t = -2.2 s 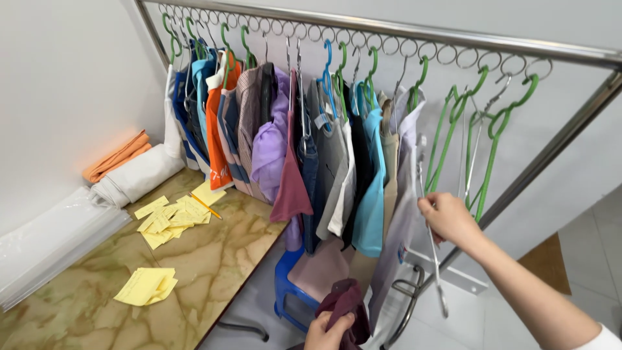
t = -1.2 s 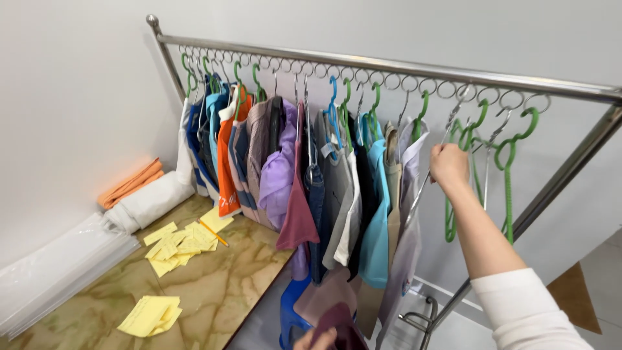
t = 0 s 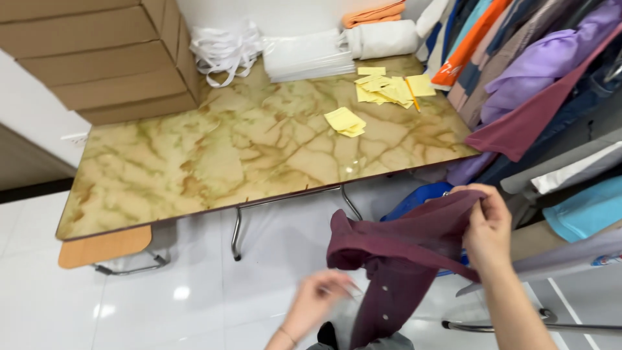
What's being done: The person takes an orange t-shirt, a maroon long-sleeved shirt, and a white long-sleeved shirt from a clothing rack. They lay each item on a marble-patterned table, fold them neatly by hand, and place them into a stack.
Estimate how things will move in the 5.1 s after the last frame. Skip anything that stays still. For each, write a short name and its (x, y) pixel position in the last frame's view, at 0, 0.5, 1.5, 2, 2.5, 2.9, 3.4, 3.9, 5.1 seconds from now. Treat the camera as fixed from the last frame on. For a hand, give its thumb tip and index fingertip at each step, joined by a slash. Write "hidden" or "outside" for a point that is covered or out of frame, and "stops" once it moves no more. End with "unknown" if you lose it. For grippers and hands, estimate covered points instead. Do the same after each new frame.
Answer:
maroon long-sleeved shirt: (398, 258) (414, 265) (309, 220) (272, 175) (282, 96) (295, 119) (289, 114) (291, 111) (297, 134)
left hand: (347, 288)/(353, 285) (321, 270)/(321, 262) (112, 269)/(130, 237) (114, 188)/(120, 180) (145, 38)/(146, 50) (217, 103)/(214, 110) (256, 112)/(246, 112) (267, 78)/(265, 88) (242, 218)/(239, 221)
right hand: (472, 192)/(465, 192) (488, 191)/(471, 198) (455, 159)/(451, 154) unknown

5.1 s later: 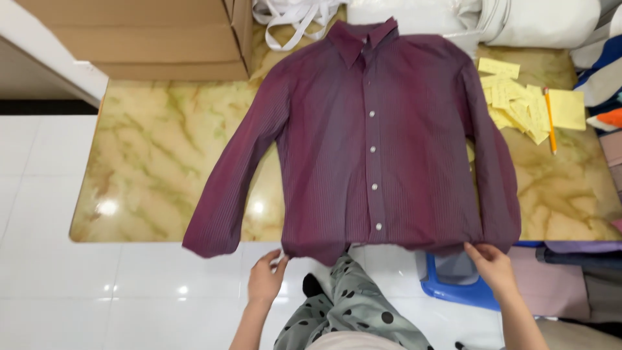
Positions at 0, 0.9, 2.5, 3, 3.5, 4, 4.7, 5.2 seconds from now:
maroon long-sleeved shirt: (371, 151) (373, 167) (393, 159) (393, 165) (387, 161) (386, 156) (383, 163) (374, 159)
left hand: (285, 257)/(280, 253) (268, 269)/(271, 270) (360, 220)/(360, 225) (289, 140)/(287, 153) (296, 142)/(280, 127) (267, 96)/(291, 73) (316, 80)/(313, 76) (324, 112)/(325, 89)
right hand: (467, 245)/(472, 249) (494, 253)/(498, 248) (487, 185)/(450, 208) (473, 243)/(466, 242) (462, 236)/(471, 229) (406, 220)/(417, 220) (427, 231)/(439, 236) (443, 269)/(445, 265)

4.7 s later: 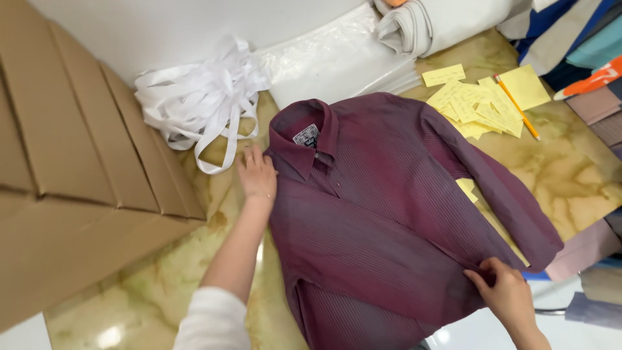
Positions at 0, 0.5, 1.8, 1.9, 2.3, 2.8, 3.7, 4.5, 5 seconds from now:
maroon long-sleeved shirt: (389, 224) (378, 225) (445, 264) (434, 278) (384, 252) (383, 241) (369, 208) (401, 246) (405, 248)
left hand: (274, 167)/(267, 162) (305, 209)/(293, 182) (505, 320)/(480, 269) (448, 311)/(441, 274) (400, 348)/(380, 334) outside (267, 190)/(258, 194) (301, 309)/(304, 302) (312, 263)/(300, 272)
right hand: (466, 271)/(479, 269) (502, 302)/(498, 292) (550, 202)/(537, 200) (499, 247)/(483, 249) (458, 210)/(445, 212) (458, 168)/(438, 172) (397, 122)/(397, 114) (497, 176)/(483, 177) (446, 155)/(454, 158)

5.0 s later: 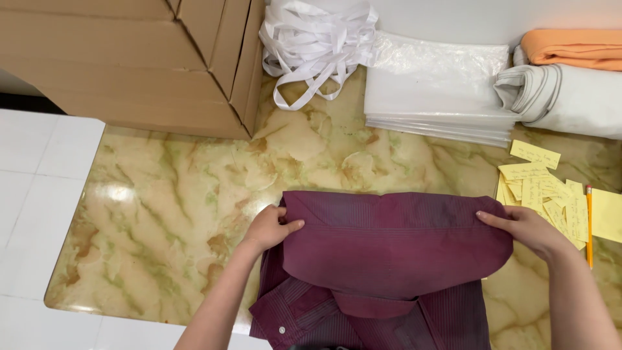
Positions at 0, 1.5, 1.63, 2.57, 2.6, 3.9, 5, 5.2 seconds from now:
maroon long-sleeved shirt: (384, 264) (380, 266) (380, 267) (379, 252) (379, 253) (374, 282) (360, 300) (350, 306)
left hand: (301, 221)/(287, 222) (278, 222)/(280, 226) (263, 221)/(271, 211) (316, 202)/(335, 190) (315, 206)/(333, 190) (316, 241)/(314, 213) (282, 279)/(277, 249) (269, 271)/(270, 252)
right hand: (478, 216)/(483, 225) (488, 253)/(490, 260) (489, 255)/(490, 250) (450, 221)/(430, 203) (450, 222)/(433, 206) (447, 245)/(448, 222) (438, 287)/(432, 251) (434, 282)/(422, 257)

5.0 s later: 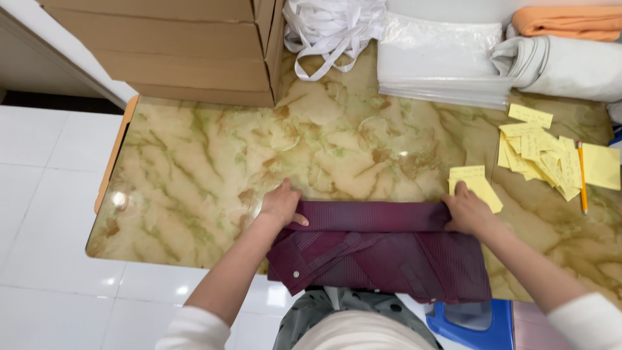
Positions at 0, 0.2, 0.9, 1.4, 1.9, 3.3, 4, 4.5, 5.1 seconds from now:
maroon long-sleeved shirt: (377, 243) (369, 248) (364, 260) (358, 257) (359, 259) (354, 222) (359, 224) (359, 223) (405, 199)
left hand: (305, 225)/(299, 200) (294, 217)/(293, 201) (285, 247)/(284, 221) (271, 236)/(274, 228) (280, 253)/(272, 228) (288, 248)/(287, 228) (354, 243)/(339, 206) (291, 243)/(260, 224) (429, 167)/(416, 191)
right hand: (448, 230)/(441, 199) (444, 224)/(432, 204) (436, 255)/(425, 221) (431, 252)/(422, 225) (420, 248)/(413, 214) (423, 228)/(415, 206) (352, 236)/(350, 209) (375, 225)/(379, 203) (387, 213)/(383, 217)

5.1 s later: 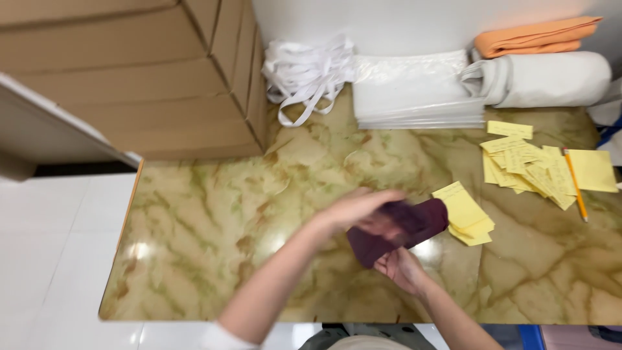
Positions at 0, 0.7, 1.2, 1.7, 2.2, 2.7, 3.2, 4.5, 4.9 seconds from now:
maroon long-sleeved shirt: (397, 229) (415, 220) (387, 221) (385, 226) (416, 221) (542, 132) outside (559, 22) (559, 22)
left hand: (403, 201)/(398, 224) (402, 248)/(421, 211) (381, 242)/(400, 215) (359, 229)/(330, 229) (376, 216)/(359, 210) (500, 128)/(468, 130) outside/(507, 13) (499, 144)/(501, 140) (478, 204)/(485, 197)
right hand: (387, 243)/(383, 248) (400, 259)/(399, 252) (399, 213)/(396, 195) (402, 214)/(439, 206) (472, 204)/(462, 211) (606, 129)/(596, 132) outside outside/(617, 176) outside

